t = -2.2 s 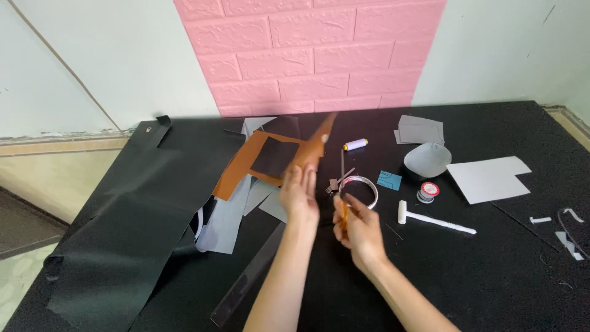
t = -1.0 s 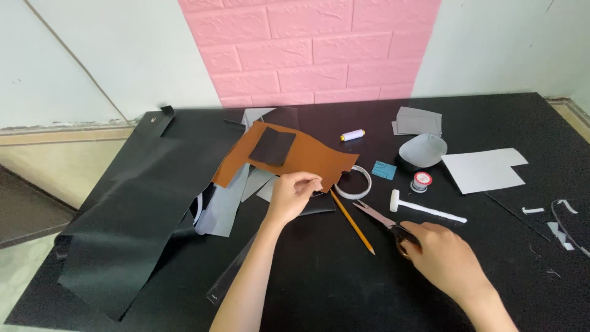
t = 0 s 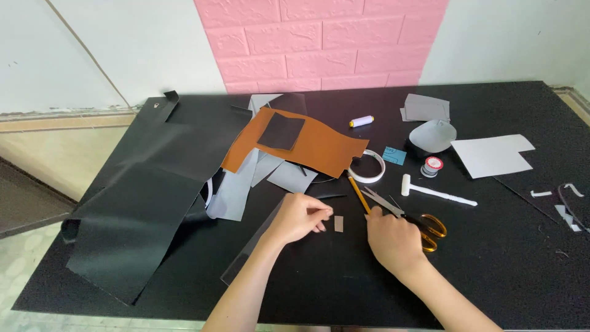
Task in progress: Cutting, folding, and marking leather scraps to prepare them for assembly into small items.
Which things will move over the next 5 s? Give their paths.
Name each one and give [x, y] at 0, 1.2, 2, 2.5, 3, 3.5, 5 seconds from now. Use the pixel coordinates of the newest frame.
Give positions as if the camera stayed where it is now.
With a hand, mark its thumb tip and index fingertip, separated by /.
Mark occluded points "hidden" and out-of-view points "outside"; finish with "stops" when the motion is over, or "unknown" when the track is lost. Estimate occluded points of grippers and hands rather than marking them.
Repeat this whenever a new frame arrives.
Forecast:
yellow pencil: [363, 202] [403, 206] [385, 205] [385, 205] [383, 205] [384, 205] [385, 200]
left hand: [328, 213]/[332, 210] [330, 222]/[325, 205] [335, 229]/[324, 209] stops
right hand: [366, 219]/[380, 227] [352, 191]/[355, 209] [339, 211]/[350, 224] [341, 211]/[351, 224] [336, 211]/[349, 226] [341, 211]/[350, 224] [351, 210]/[356, 226]

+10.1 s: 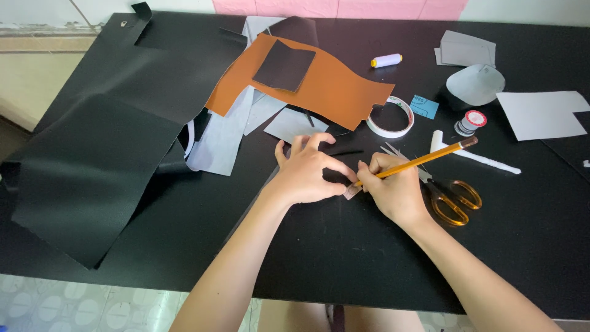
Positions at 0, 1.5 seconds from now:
right hand: [359, 165]/[368, 183] [364, 167]/[381, 184]

